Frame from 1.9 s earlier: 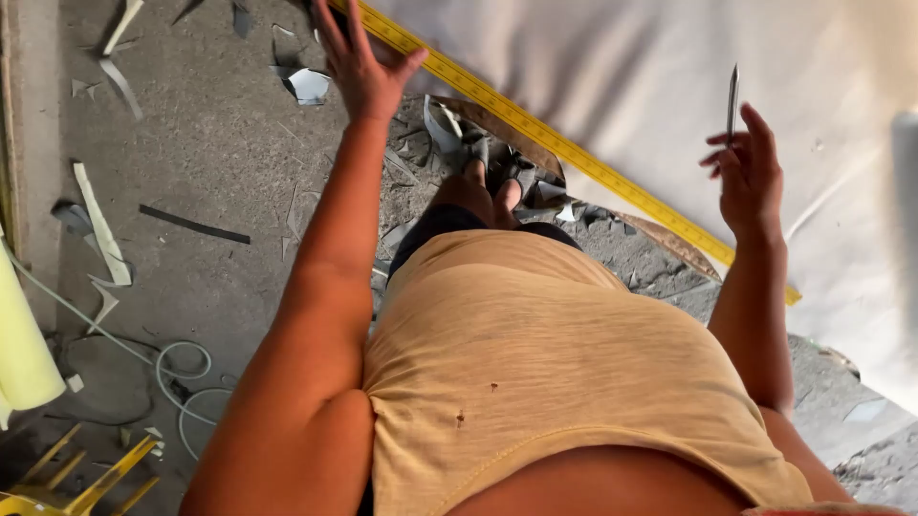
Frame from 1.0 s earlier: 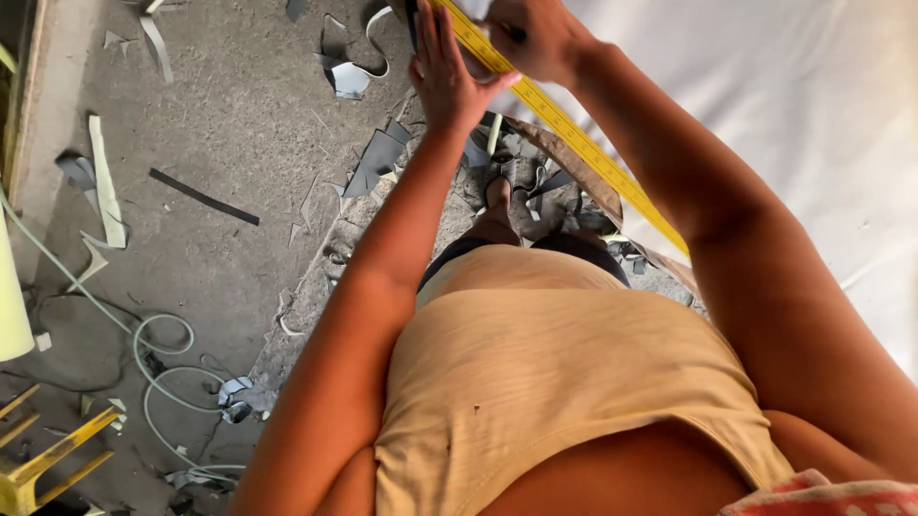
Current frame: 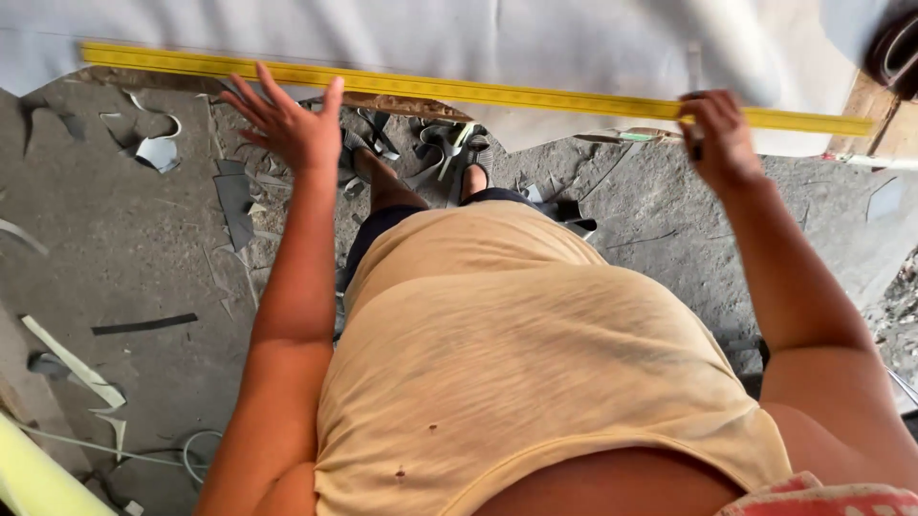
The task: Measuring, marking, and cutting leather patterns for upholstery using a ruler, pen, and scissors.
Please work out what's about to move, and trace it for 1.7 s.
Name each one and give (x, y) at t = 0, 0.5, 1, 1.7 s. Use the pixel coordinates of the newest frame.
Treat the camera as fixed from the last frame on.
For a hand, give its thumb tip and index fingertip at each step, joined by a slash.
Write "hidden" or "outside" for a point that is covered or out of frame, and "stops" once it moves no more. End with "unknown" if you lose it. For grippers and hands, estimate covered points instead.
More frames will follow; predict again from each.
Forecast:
long yellow ruler: (480, 93) (576, 106) (619, 103) (624, 100)
pen with black end: (694, 122) (783, 119) (478, 62) hidden
left hand: (335, 75)/(249, 61) (395, 88)/(302, 67) (402, 79)/(301, 59) (416, 83)/(385, 48)
right hand: (676, 116)/(677, 111) (758, 136)/(764, 120) (472, 63)/(460, 65) outside/(910, 141)

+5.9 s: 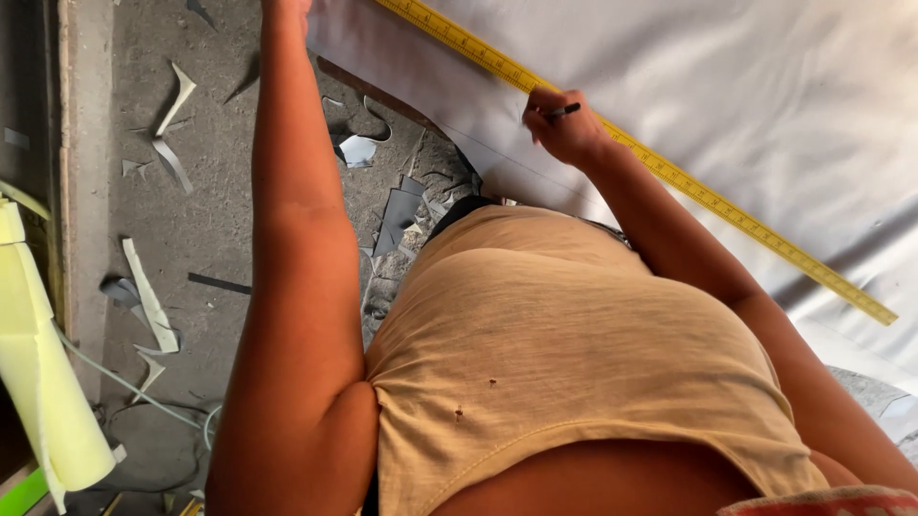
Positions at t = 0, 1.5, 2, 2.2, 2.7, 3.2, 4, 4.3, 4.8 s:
long yellow ruler: (624, 140) hidden (641, 168) (647, 180) (642, 175) (650, 186) outside outside outside
pen with black end: (559, 112) (599, 150) (784, 255) (767, 244) (762, 227) (697, 238) outside outside outside
right hand: (533, 118)/(533, 125) (582, 145)/(578, 145) (768, 227)/(768, 214) (739, 221)/(737, 220) (731, 212)/(728, 212) (694, 215)/(694, 210) outside outside outside

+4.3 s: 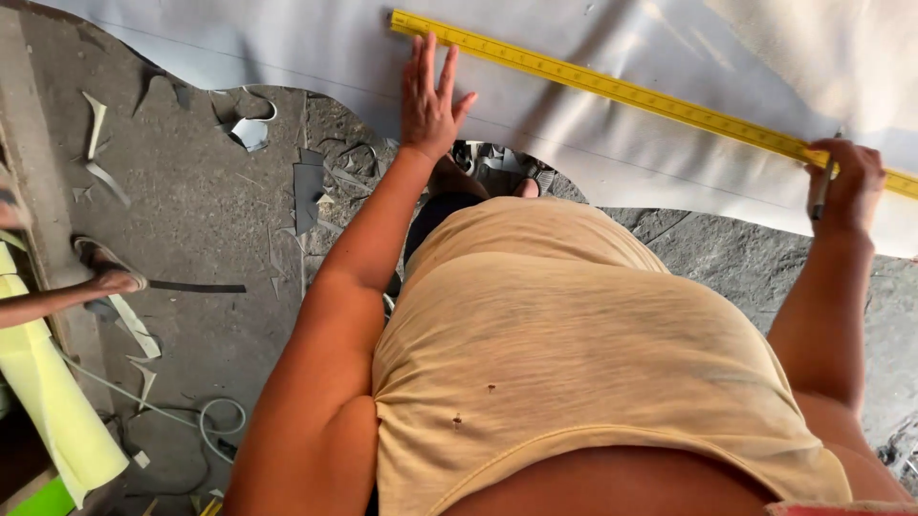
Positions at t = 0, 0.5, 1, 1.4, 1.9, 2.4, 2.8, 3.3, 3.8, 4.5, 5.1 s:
long yellow ruler: (724, 126) (716, 119) (732, 132) (736, 130) (724, 126) (737, 133) (739, 134) (740, 133) (742, 135) (731, 123) (646, 252)
pen with black end: (826, 176) (814, 178) (885, 245) outside (724, 175) (756, 173) (810, 182) outside (889, 199) (743, 150) (627, 348)
large light grey leather sheet: (574, 43) (574, 43) (567, 3) (593, 5) outside stops
left hand: (478, 88)/(453, 41) (461, 79)/(440, 35) (472, 86)/(439, 41) (478, 85)/(445, 39) (471, 87)/(435, 39) (471, 90)/(436, 43) (468, 89)/(434, 41) (474, 88)/(441, 43) (473, 90)/(439, 44) (485, 69)/(453, 26) (692, 103)/(720, 50)
right hand: (810, 162)/(812, 138) (794, 142)/(813, 125) (879, 221)/(916, 240) outside (699, 150)/(698, 153) (731, 156)/(727, 162) (805, 142)/(805, 142) (915, 218)/(914, 214) (856, 182)/(854, 184) (719, 130)/(744, 120) (620, 303)/(627, 322)

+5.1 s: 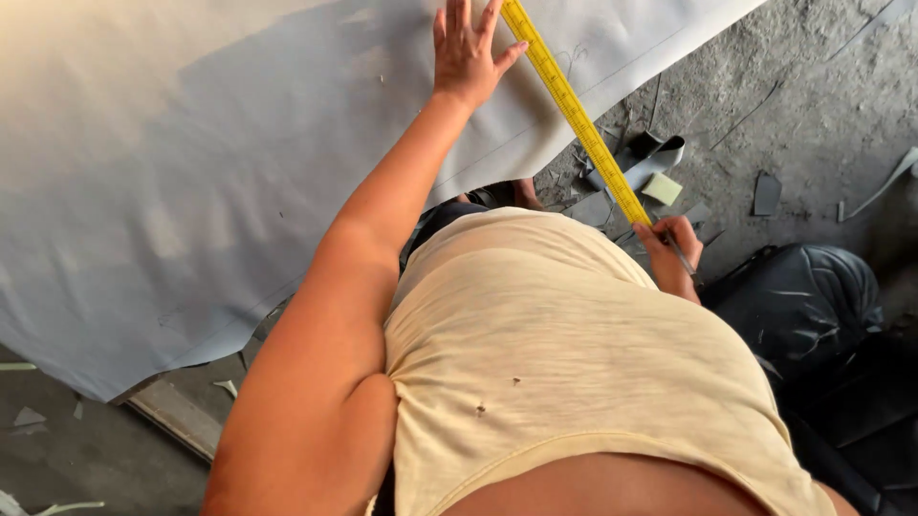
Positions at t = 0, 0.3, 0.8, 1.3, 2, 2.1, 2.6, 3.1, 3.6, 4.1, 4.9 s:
long yellow ruler: (610, 172) (609, 195) (600, 195) (597, 190) (562, 140) (557, 130) (544, 114) (542, 99) (498, 124) (365, 197) (391, 288)
pen with black end: (678, 254) (666, 266) (645, 253) (638, 239) (575, 7) outside outside outside (625, 191) (454, 179) (343, 208)
left hand: (524, 41)/outside (530, 47)/outside (534, 61)/outside (534, 61)/outside (530, 66)/(488, 9) (529, 64)/(487, 8) (527, 71)/(485, 11) (532, 78)/(491, 12) (481, 104)/(414, 57) (308, 226)/(349, 199) (358, 267)/(363, 257)
right hand: (637, 223)/(657, 233) (625, 231)/(645, 242) (608, 218)/(625, 231) (601, 208)/(618, 221) (537, 14)/(538, 10) outside outside outside (601, 178)/(609, 173) (418, 192)/(422, 182) (333, 214)/(322, 222)

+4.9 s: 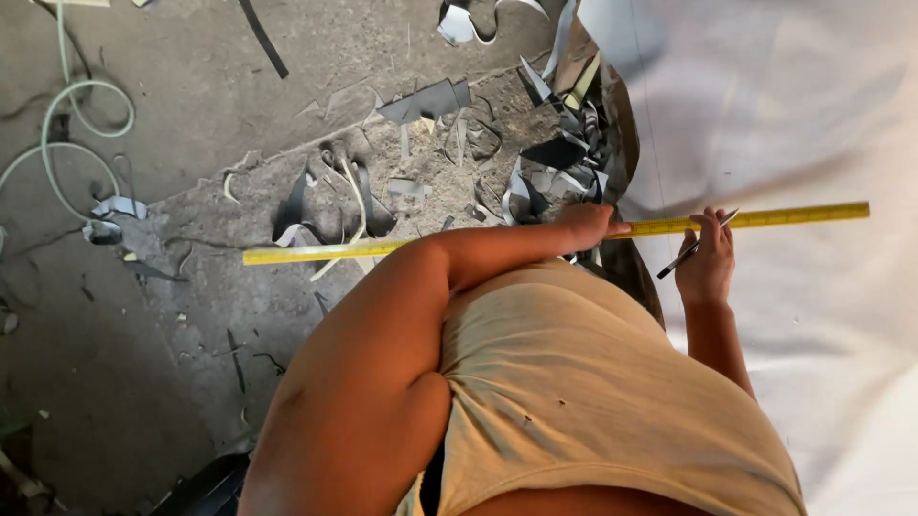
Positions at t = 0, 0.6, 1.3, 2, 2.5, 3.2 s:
long yellow ruler: (574, 234) (572, 239) (589, 238) (597, 234) (603, 234) (511, 14)
pen with black end: (697, 244) (729, 250) (783, 266) (800, 234) (846, 204) outside
left hand: (625, 224)/(613, 216) (633, 228)/(630, 236) (649, 228)/(642, 232) (646, 228)/(640, 231) (639, 232)/(628, 235) outside
right hand: (692, 227)/(693, 216) (718, 232)/(726, 228) (788, 225)/(778, 214) (783, 208)/(775, 228) (906, 206)/(889, 213) (890, 106)/(893, 112)

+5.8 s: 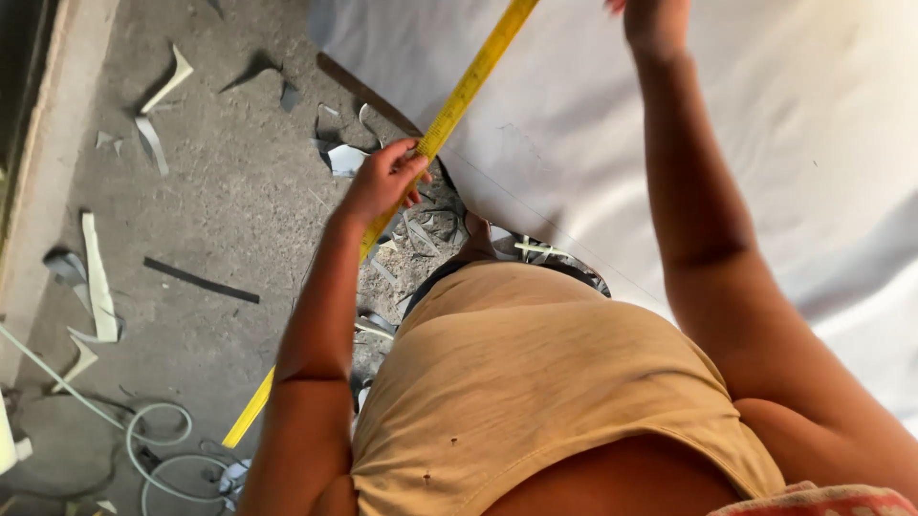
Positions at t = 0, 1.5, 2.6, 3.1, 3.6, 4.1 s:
long yellow ruler: (409, 175) (622, 164) (644, 156) (635, 146) (668, 98) (703, 62)
pen with black end: hidden (829, 311) outside (792, 269) (865, 293) (900, 250)
left hand: (424, 154)/(427, 148) (505, 67)/(445, 17) (550, 80)/(483, 17) (539, 83)/(478, 18) (542, 5)/outside outside
right hand: outside (783, 291)/(809, 285) outside (774, 248)/(763, 236) (857, 280)/(866, 273) (880, 239)/(898, 232)

